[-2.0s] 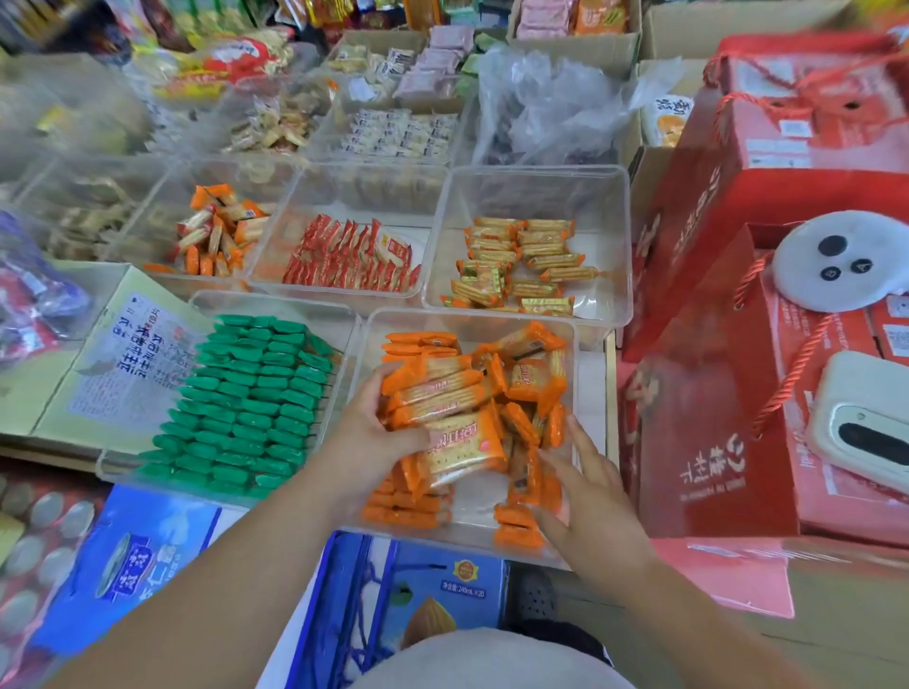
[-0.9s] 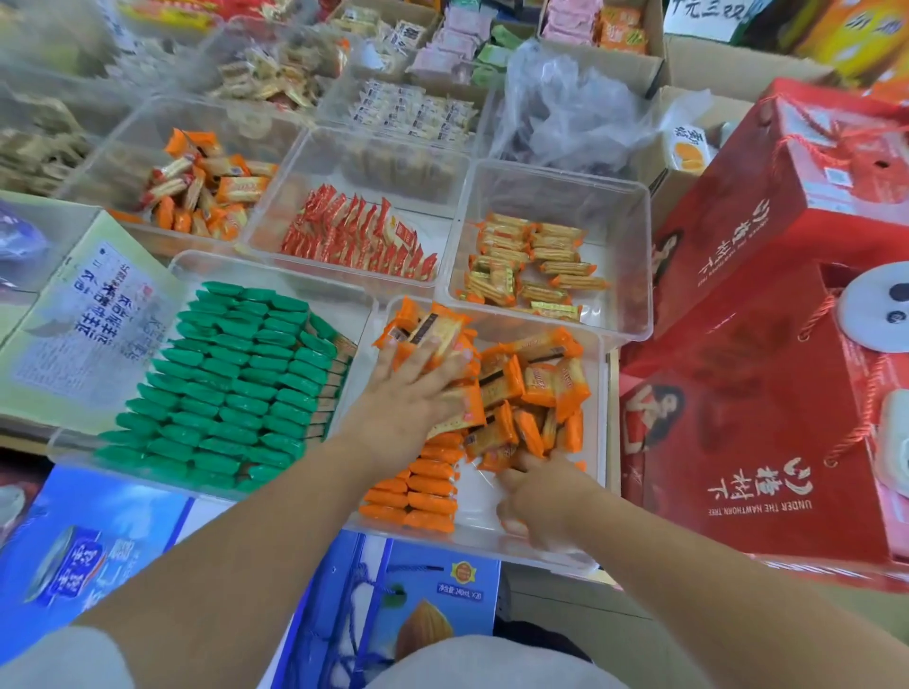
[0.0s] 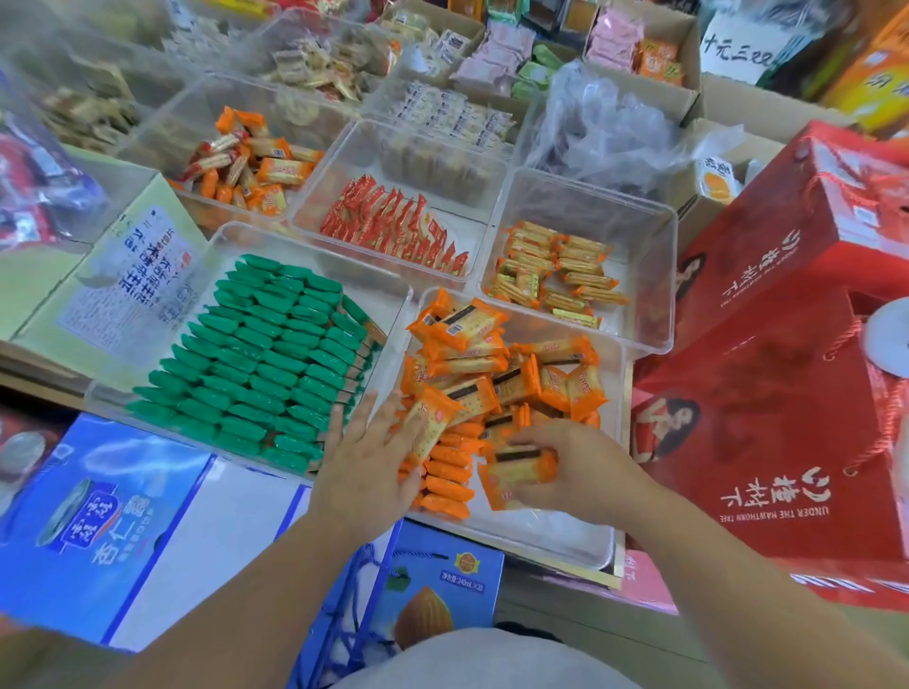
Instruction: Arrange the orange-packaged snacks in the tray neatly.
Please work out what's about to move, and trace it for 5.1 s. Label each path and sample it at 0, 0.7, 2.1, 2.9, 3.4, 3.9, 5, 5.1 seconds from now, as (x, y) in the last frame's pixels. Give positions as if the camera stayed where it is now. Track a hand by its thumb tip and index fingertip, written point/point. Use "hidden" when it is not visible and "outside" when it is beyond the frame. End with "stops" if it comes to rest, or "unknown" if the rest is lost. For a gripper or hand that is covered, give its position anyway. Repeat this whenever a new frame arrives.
orange cracker packet: (520, 467) hidden (449, 458) stops
orange cracker packet: hidden hidden (507, 457) (506, 486) (495, 493) (495, 493) (479, 499) (478, 502)
orange cracker packet: hidden hidden (516, 433) (516, 433) (514, 439) (499, 453) (485, 479) (484, 483)
left hand: (416, 468)/(415, 416) (433, 457)/(435, 413) (455, 476)/(444, 424) (453, 476)/(440, 427) stops
right hand: (511, 495)/(500, 444) (414, 499)/(407, 413) (514, 455)/(514, 462) (517, 491)/(506, 465) (526, 444)/(518, 421) (493, 469)/(507, 438) (483, 472)/(472, 468) (480, 476)/(472, 466)

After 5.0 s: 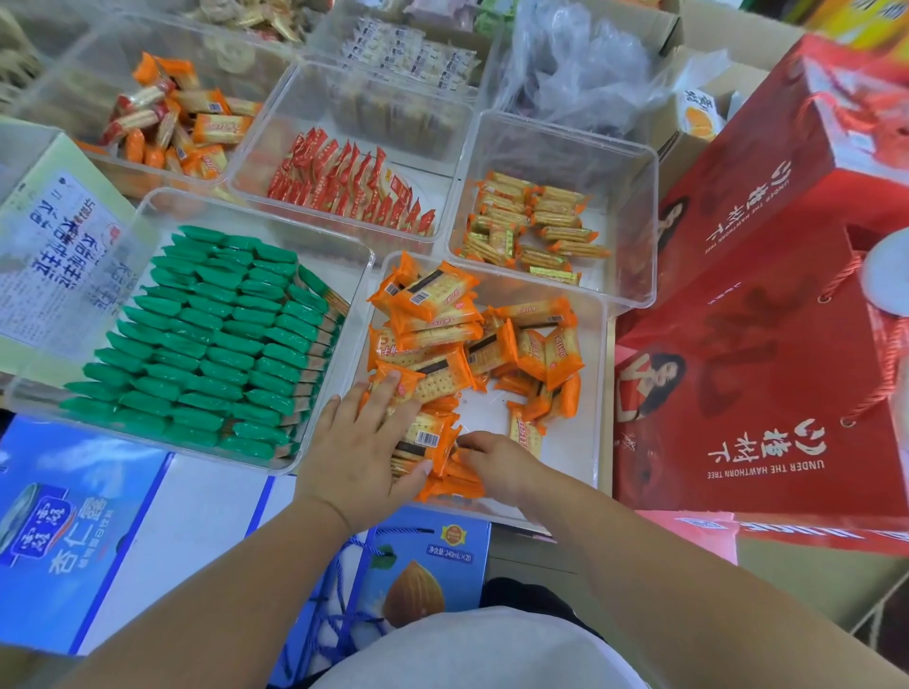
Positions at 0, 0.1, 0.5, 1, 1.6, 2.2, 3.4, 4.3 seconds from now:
orange cracker packet: (525, 430) (525, 430) (519, 419) (517, 422) (468, 440) (462, 441) (474, 444) (474, 444)
orange cracker packet: hidden hidden (560, 405) (560, 405) (560, 405) (560, 405) (475, 420) (476, 426)
right hand: (463, 444)/(451, 440) (460, 449)/(452, 439) (500, 421)/(509, 432) (472, 424)/(487, 449) (471, 428)/(461, 417) (458, 424)/(460, 414) (463, 419)/(460, 409) (501, 358)/(492, 335)

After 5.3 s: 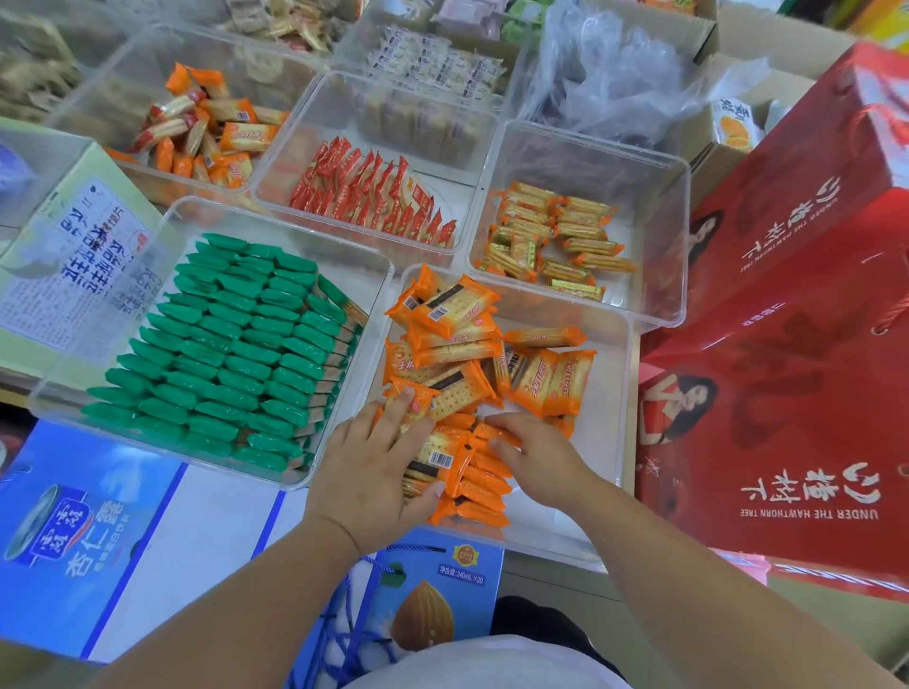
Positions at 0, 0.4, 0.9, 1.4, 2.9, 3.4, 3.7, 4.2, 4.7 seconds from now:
orange cracker packet: (533, 379) (518, 373) (521, 379) (508, 411) stops
orange cracker packet: (544, 337) (544, 337) (544, 337) (544, 337) (512, 344) (506, 361) (511, 357) (516, 379) (518, 362)
right hand: (494, 435)/(483, 419) (497, 393)/(488, 380) (523, 393)/(526, 387) (496, 420)/(497, 404) (523, 361)/(517, 348) (503, 399)/(513, 372) (516, 388)/(518, 363) (517, 404)/(518, 377) (511, 368)/(516, 356)

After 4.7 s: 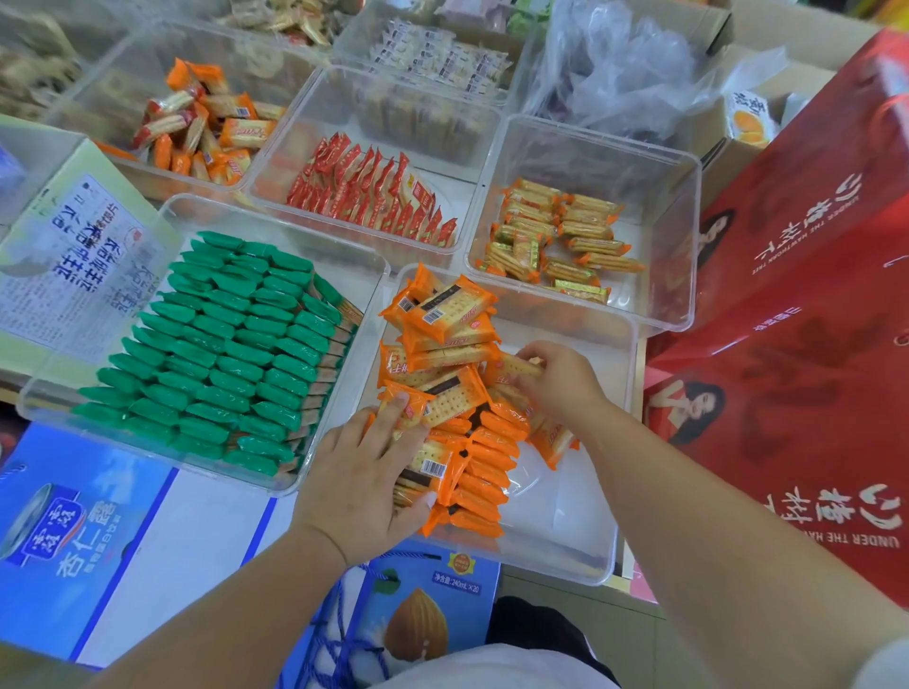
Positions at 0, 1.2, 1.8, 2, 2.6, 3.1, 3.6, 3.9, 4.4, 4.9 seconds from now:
orange cracker packet: (514, 368) (498, 388) (493, 390) (500, 388) (500, 388) (500, 388) hidden hidden hidden hidden
orange cracker packet: hidden (567, 405) (567, 405) (567, 405) (537, 435) (534, 421) (556, 370) (543, 322) (511, 363) (502, 348)
right hand: (510, 371)/(515, 360) (485, 380)/(503, 353) (509, 381)/(514, 371) (507, 389)/(512, 371) (555, 419)/(551, 361) (544, 442)/(539, 398) (581, 386)/(564, 328) (582, 333)/(545, 271) (508, 374)/(527, 299) (475, 351)/(483, 337)

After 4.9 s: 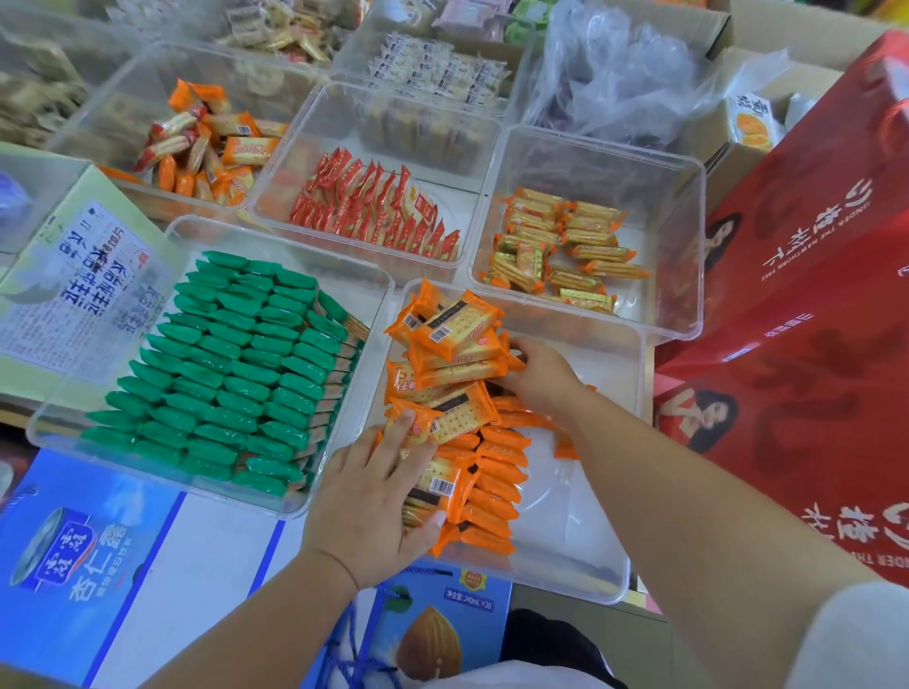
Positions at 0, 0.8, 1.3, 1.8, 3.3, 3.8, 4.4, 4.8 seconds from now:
orange cracker packet: (508, 361) (521, 351) (504, 373) (509, 393) stops
orange cracker packet: (542, 399) (542, 399) (542, 399) (542, 399) (560, 376) (511, 361) (523, 366) (523, 366)
orange cracker packet: (565, 445) (565, 445) (565, 445) (565, 445) (565, 445) (565, 445) (565, 445) (582, 485)
right hand: (482, 364)/(489, 349) (515, 343)/(508, 367) (492, 375)/(498, 369) (514, 349)/(511, 349) (571, 364)/(567, 362) (512, 366)/(517, 375) (544, 428)/(581, 417) (572, 445)/(577, 423)

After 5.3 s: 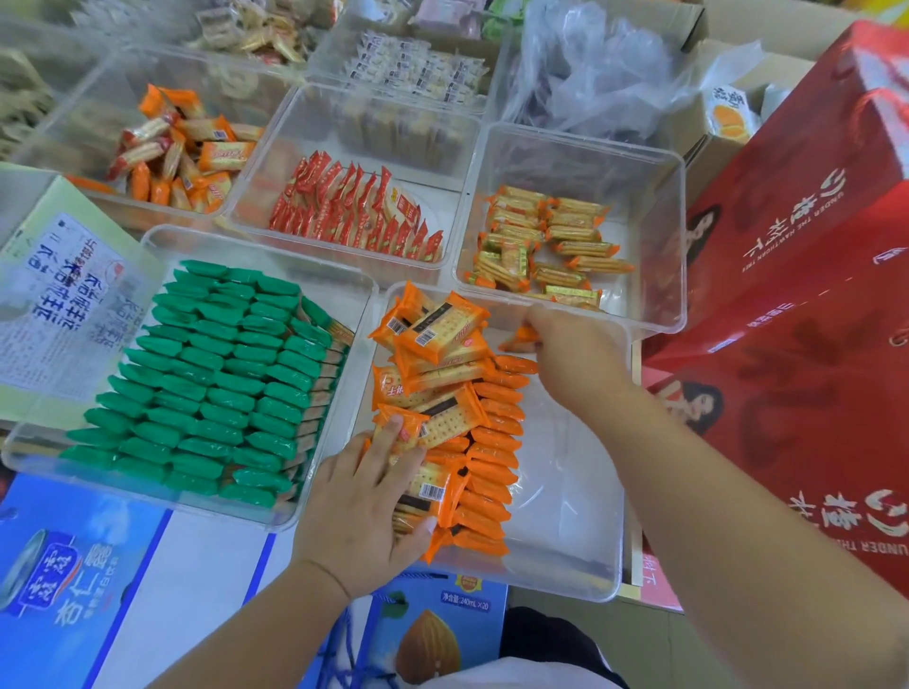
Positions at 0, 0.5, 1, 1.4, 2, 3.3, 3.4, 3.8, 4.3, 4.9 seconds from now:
orange cracker packet: (430, 487) (430, 487) (430, 487) (430, 487) (439, 476) (509, 336) (503, 333) stops
orange cracker packet: (523, 338) (496, 350) (495, 346) (506, 351) stops
left hand: (429, 517)/(418, 453) (429, 518)/(419, 454) (430, 517)/(418, 452) (431, 512)/(419, 446) (439, 510)/(404, 421) (434, 513)/(413, 451) (435, 512)/(414, 451) (433, 516)/(412, 452) (433, 513)/(411, 451) (436, 506)/(412, 444)
right hand: (549, 339)/(528, 334) (503, 343)/(489, 347) (495, 342)/(485, 350) (518, 354)/(534, 348) (436, 494)/(449, 473) (514, 322)/(525, 335) (510, 317)/(523, 338) (493, 324)/(495, 357) (554, 337)/(518, 352) (534, 374)/(483, 386)

